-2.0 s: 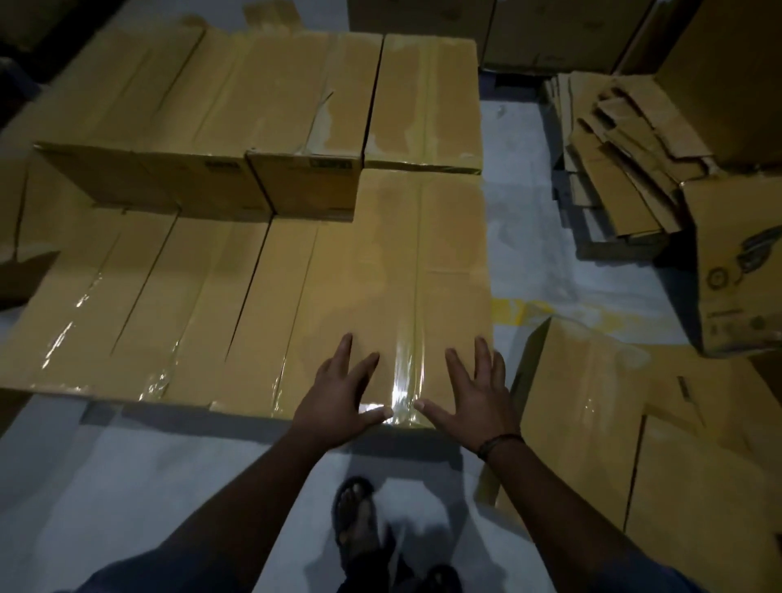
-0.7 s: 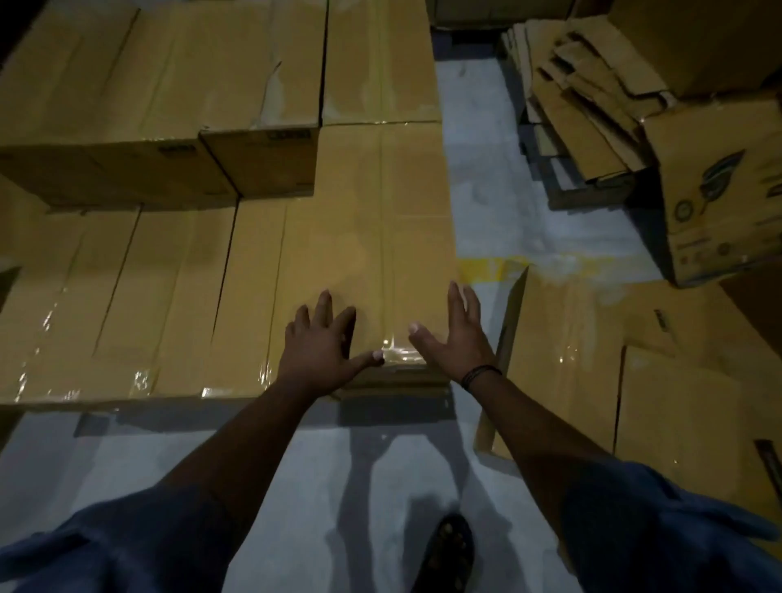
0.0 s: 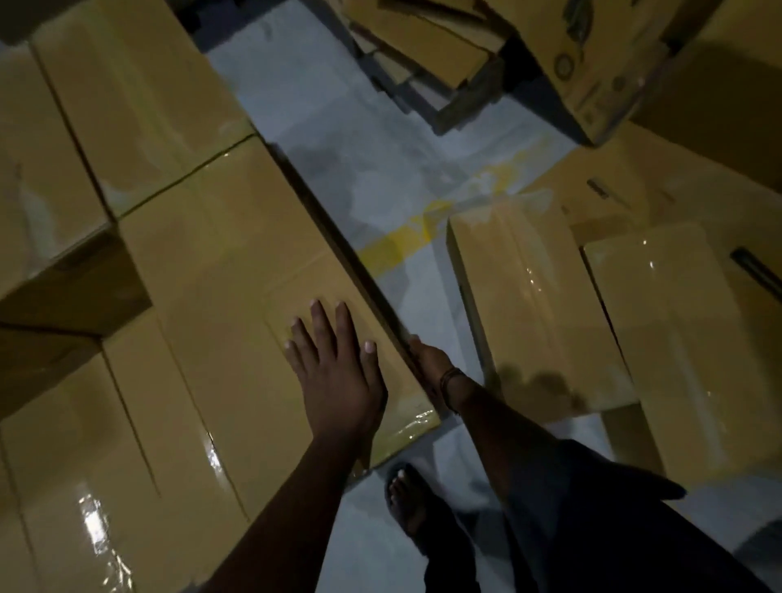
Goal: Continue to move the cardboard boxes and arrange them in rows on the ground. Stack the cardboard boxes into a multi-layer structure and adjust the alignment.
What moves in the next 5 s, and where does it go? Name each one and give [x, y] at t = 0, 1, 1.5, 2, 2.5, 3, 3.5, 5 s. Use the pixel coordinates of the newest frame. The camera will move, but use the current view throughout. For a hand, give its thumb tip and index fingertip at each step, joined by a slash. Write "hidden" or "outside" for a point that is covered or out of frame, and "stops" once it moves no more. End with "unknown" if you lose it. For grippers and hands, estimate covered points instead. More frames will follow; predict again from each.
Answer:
brown cardboard box with yellowish tape: [266, 312] [276, 322] [276, 303] [283, 294] [267, 304] [280, 313] stops
left hand: [363, 342]/[337, 307] [305, 375]/[272, 347] [231, 510]/[240, 485] [291, 531]/[320, 498] [255, 557]/[292, 502] outside unknown
right hand: [410, 335]/[407, 355] [349, 268]/[366, 271] [213, 444]/[212, 382] [220, 481]/[206, 420] [211, 512]/[202, 447] outside unknown

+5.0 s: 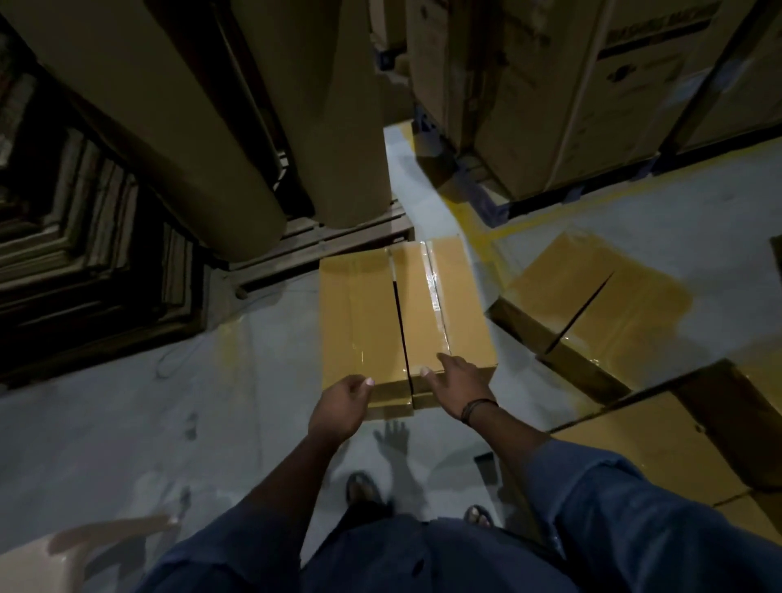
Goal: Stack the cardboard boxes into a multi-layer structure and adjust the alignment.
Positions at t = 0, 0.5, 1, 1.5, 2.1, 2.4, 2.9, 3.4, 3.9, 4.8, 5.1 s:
brown cardboard box with yellowish tape: [362, 320] [362, 320] [362, 320] [359, 316] [358, 320] [347, 313] [332, 295] [409, 360] outside outside outside
left hand: [371, 379]/[369, 385] [325, 312]/[322, 319] [327, 307]/[323, 314] [346, 312]/[337, 312] [340, 326]/[327, 310] [339, 317]/[319, 296] [320, 303]/[301, 261] [381, 399]/[382, 323] outside/[566, 542] outside outside
right hand: [425, 369]/[440, 357] [381, 316]/[395, 298] [370, 308]/[383, 297] [372, 313]/[382, 297] [361, 318]/[378, 299] [349, 312]/[364, 288] [330, 290]/[354, 274] [404, 372]/[444, 349] outside outside outside

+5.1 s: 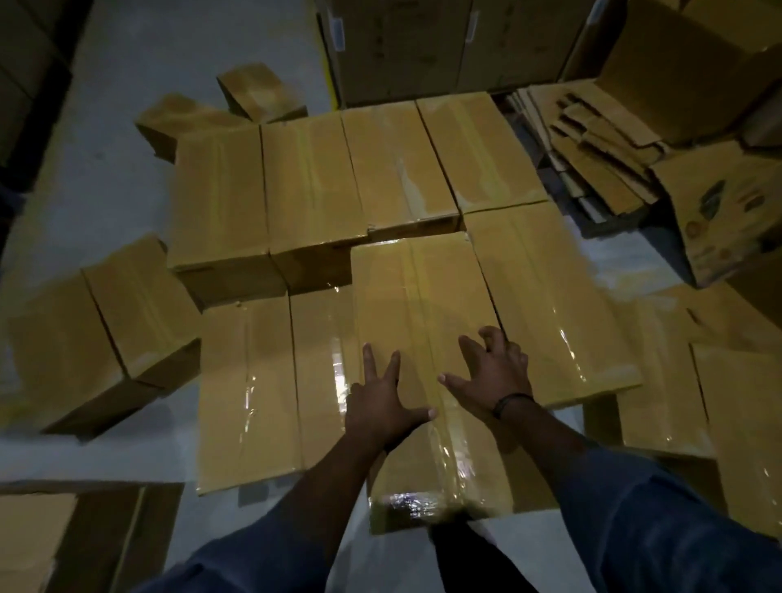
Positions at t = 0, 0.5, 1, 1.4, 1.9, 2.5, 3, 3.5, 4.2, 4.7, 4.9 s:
brown cardboard box with yellowish tape: [431, 367] [439, 331] [433, 319] [436, 314] [435, 312] [432, 311] [446, 319] [442, 326] stops
left hand: [438, 412]/[395, 348] [454, 359]/[417, 313] [455, 368]/[423, 326] [462, 439]/[444, 390] [441, 423]/[444, 402] [440, 425]/[444, 397] [467, 474]/[453, 437] [448, 512]/[424, 474] [329, 547]/[307, 511] [287, 553]/[271, 513] [289, 553]/[273, 512]
right hand: [442, 376]/[462, 342] [458, 335]/[470, 305] [468, 348]/[475, 318] [509, 415]/[515, 382] [524, 414]/[517, 386] [525, 408]/[518, 381] [533, 436]/[522, 404] [481, 470]/[466, 433] [399, 495]/[396, 460] [377, 519]/[383, 476] [381, 513]/[385, 470]

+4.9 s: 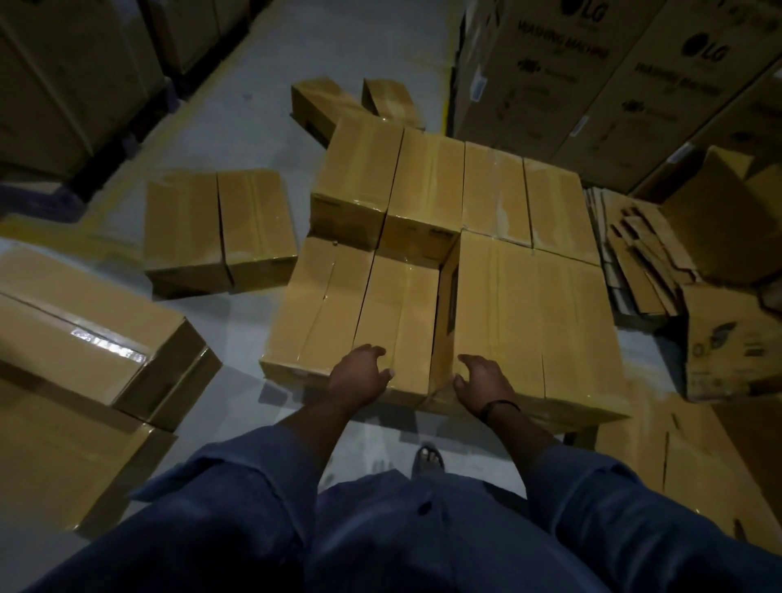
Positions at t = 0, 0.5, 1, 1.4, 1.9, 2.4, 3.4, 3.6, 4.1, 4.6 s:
brown cardboard box with yellowish tape: [497, 317] [497, 317] [497, 317] [495, 305] [496, 294] [501, 278] [472, 304] stops
left hand: [394, 370]/[382, 350] [414, 360]/[400, 344] [451, 329]/[438, 332] [451, 323]/[447, 326] [454, 314]/[450, 325] [447, 315]/[451, 324] [211, 389]/[211, 389] [178, 385]/[190, 387] [92, 329]/[109, 341] [14, 329]/[27, 344]
right hand: [456, 374]/[462, 355] [465, 360]/[468, 341] [488, 329]/[487, 308] [477, 337]/[474, 306] [468, 348]/[463, 315] [464, 332]/[461, 306] [258, 380]/[256, 338] [229, 374]/[227, 334] [161, 317]/[158, 286] [110, 290]/[104, 268]

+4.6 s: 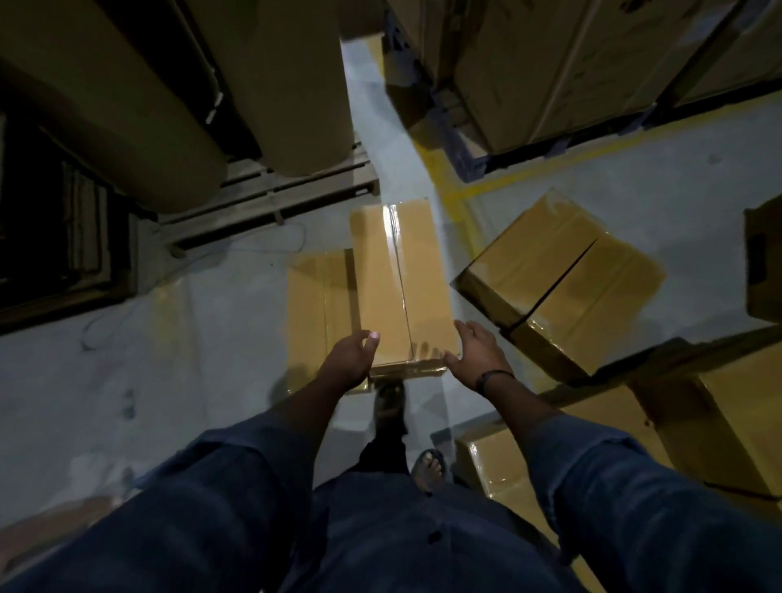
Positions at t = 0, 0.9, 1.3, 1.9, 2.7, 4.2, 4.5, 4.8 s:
brown cardboard box with clear tape: [403, 284] [399, 278] [401, 282] [435, 315] outside outside outside outside
left hand: [375, 335]/[371, 337] [380, 280]/[363, 263] [399, 288]/[377, 257] [427, 330]/[419, 281] outside outside outside outside
right hand: [445, 352]/[458, 321] [412, 282]/[421, 263] [408, 284]/[420, 260] [437, 321]/[466, 297] outside outside outside outside

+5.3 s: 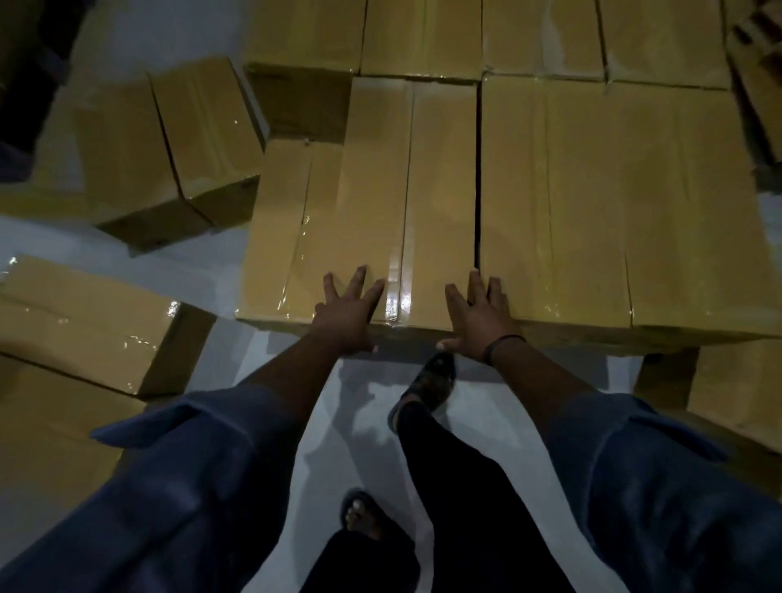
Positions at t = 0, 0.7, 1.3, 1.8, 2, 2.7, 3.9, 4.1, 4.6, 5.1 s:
brown cardboard box with clear tape: [407, 202] [410, 210] [409, 205] [411, 191] [412, 190] [411, 190] [408, 208] [408, 209] [389, 216] [389, 216]
left hand: [376, 351]/[381, 278] [366, 316]/[388, 277] [377, 318]/[386, 287] [394, 227]/[362, 191] [398, 202]/[368, 171] [379, 311]/[379, 239] [358, 300]/[378, 269] [357, 314]/[372, 273] [287, 403]/[276, 340] [86, 488]/[53, 442]
right hand: [439, 343]/[453, 281] [454, 325]/[459, 280] [450, 326]/[458, 283] [437, 238]/[450, 208] [435, 223]/[447, 171] [432, 321]/[448, 250] [473, 317]/[460, 279] [456, 329]/[463, 284] [349, 367]/[362, 304] [143, 413]/[141, 345]

